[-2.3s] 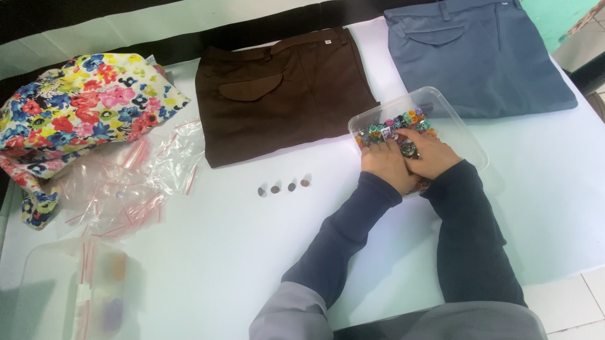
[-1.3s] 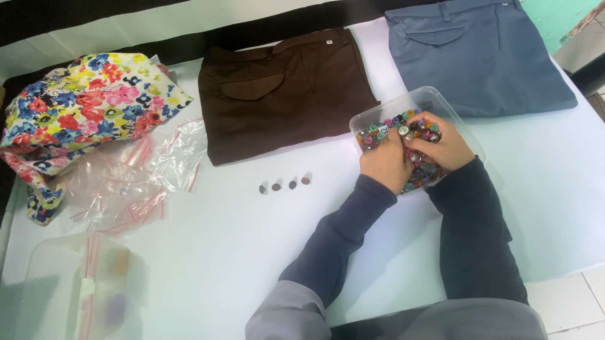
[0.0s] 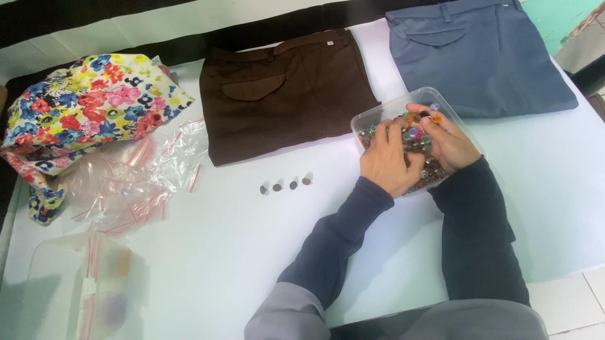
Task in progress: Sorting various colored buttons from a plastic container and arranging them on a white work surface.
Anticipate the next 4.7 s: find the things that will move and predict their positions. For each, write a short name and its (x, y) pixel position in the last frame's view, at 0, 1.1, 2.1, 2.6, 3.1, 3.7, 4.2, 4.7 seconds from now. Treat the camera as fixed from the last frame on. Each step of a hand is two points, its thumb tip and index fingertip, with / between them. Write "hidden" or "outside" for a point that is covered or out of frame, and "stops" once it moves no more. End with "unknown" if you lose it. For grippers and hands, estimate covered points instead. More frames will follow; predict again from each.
dark brown button: hidden hidden (364, 165) (320, 194) (323, 187) (320, 181) stops
left hand: (413, 157)/(404, 127) (403, 143)/(398, 141) (362, 166)/(362, 165) (320, 198)/(316, 194) (280, 199)/(266, 185) (267, 197)/(264, 182) (268, 196)/(265, 189) (277, 198)/(268, 181)
right hand: (423, 118)/(408, 106) (412, 132)/(408, 121) (366, 165)/(361, 160) (321, 195)/(316, 190) (326, 187)/(322, 186) (323, 181)/(320, 179) (322, 185)/(317, 179) (322, 185)/(319, 172)

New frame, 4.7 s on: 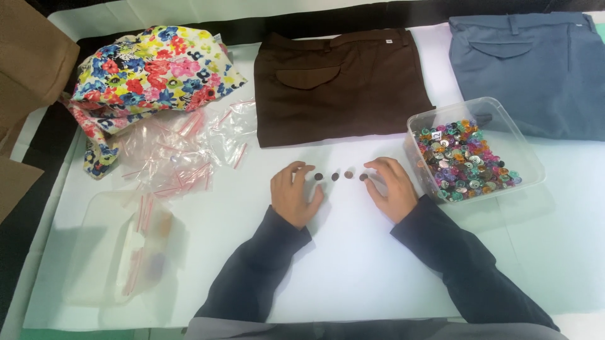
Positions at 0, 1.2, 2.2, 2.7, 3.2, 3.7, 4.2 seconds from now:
left hand: (318, 187)/(312, 169) (453, 191)/(452, 185) (459, 188)/(436, 156) (447, 178)/(433, 162) (454, 175)/(448, 140) (453, 184)/(442, 151) (454, 178)/(446, 160)
right hand: (365, 180)/(364, 166) (447, 150)/(456, 133) (449, 171)/(451, 142) (455, 162)/(457, 141) (465, 150)/(466, 138) (441, 167)/(442, 143) (449, 167)/(448, 154)

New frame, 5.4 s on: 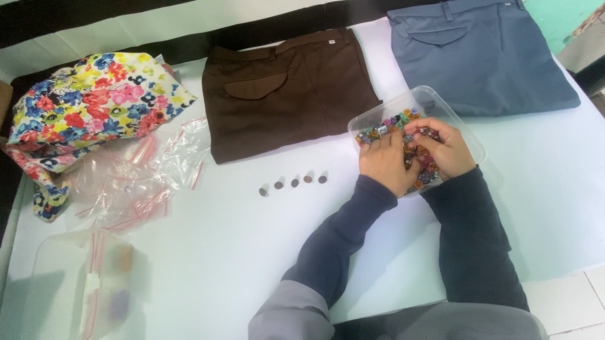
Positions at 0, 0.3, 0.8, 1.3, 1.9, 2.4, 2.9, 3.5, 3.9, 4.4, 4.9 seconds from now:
left hand: (414, 161)/(401, 138) (416, 160)/(400, 155) (416, 164)/(400, 152) (410, 151)/(402, 133) (403, 141)/(402, 135) (415, 157)/(405, 147) (416, 171)/(398, 152) (410, 164)/(396, 157) (409, 156)/(398, 155) stops
right hand: (414, 134)/(406, 125) (412, 136)/(404, 131) (421, 124)/(402, 127) (411, 136)/(405, 125) (415, 134)/(409, 121) (442, 113)/(413, 111) (412, 128)/(416, 136) (418, 144)/(397, 137) (416, 138)/(399, 131) (415, 135)/(398, 129) (412, 139)/(405, 130)

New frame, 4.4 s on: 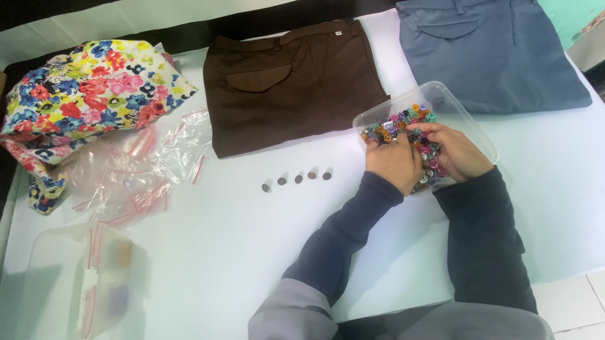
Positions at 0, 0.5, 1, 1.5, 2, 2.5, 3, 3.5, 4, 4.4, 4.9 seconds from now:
dark brown button: hidden hidden hidden hidden hidden hidden hidden (420, 133) (417, 138) (410, 142) (336, 195)
left hand: (416, 152)/(404, 153) (419, 153)/(406, 154) (418, 152)/(408, 152) (423, 147)/(410, 142) (424, 145)/(408, 119) (417, 140)/(412, 138) (414, 141)/(414, 138) (414, 139)/(417, 136) (416, 144)/(414, 133) (409, 150)/(406, 145) (340, 195)/(336, 193)
right hand: (425, 132)/(407, 125) (421, 136)/(414, 126) (436, 135)/(421, 116) (434, 135)/(420, 119) (427, 130)/(425, 119) (431, 124)/(424, 119) (432, 133)/(423, 118) (423, 132)/(419, 127) (419, 133)/(418, 127) (412, 139)/(412, 130) (341, 192)/(336, 194)

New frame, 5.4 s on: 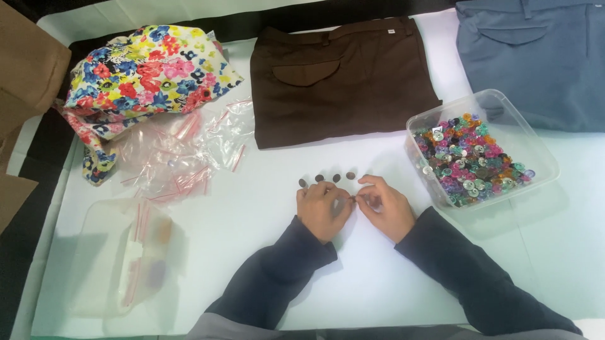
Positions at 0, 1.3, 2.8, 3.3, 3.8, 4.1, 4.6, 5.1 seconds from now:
left hand: (348, 201)/(345, 199) (450, 213)/(455, 188) (470, 192)/(450, 166) (459, 176)/(448, 163) (467, 178)/(464, 145) (464, 179)/(457, 156) (467, 165)/(454, 163) (477, 164)/(472, 144)
right hand: (358, 200)/(360, 185) (459, 154)/(457, 140) (459, 176)/(465, 153) (471, 165)/(472, 148) (463, 151)/(474, 145) (461, 157)/(466, 146) (496, 154)/(490, 134) (496, 154)/(486, 131)

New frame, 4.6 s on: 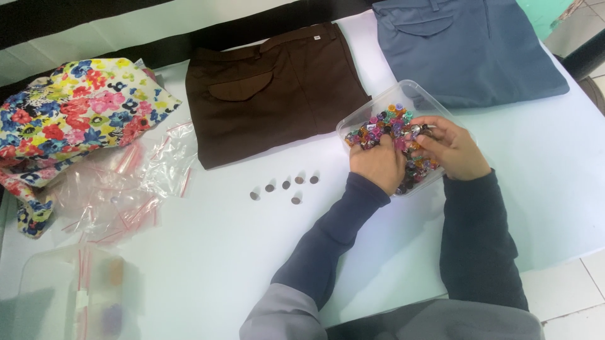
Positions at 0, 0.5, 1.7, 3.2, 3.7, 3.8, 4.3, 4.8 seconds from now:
dark brown button: hidden hidden (378, 171) (274, 202) stops
left hand: (398, 153)/(389, 153) (403, 151)/(396, 133) (376, 171)/(374, 167) (273, 208)/(268, 196) (205, 234)/(193, 223) (198, 228)/(183, 217) (162, 194)/(159, 183) (181, 188)/(177, 181)
right hand: (419, 139)/(412, 121) (417, 139)/(407, 120) (374, 167)/(374, 161) (292, 209)/(291, 192) (225, 251)/(215, 234) (204, 243)/(192, 228) (181, 194)/(178, 174) (178, 186)/(181, 179)

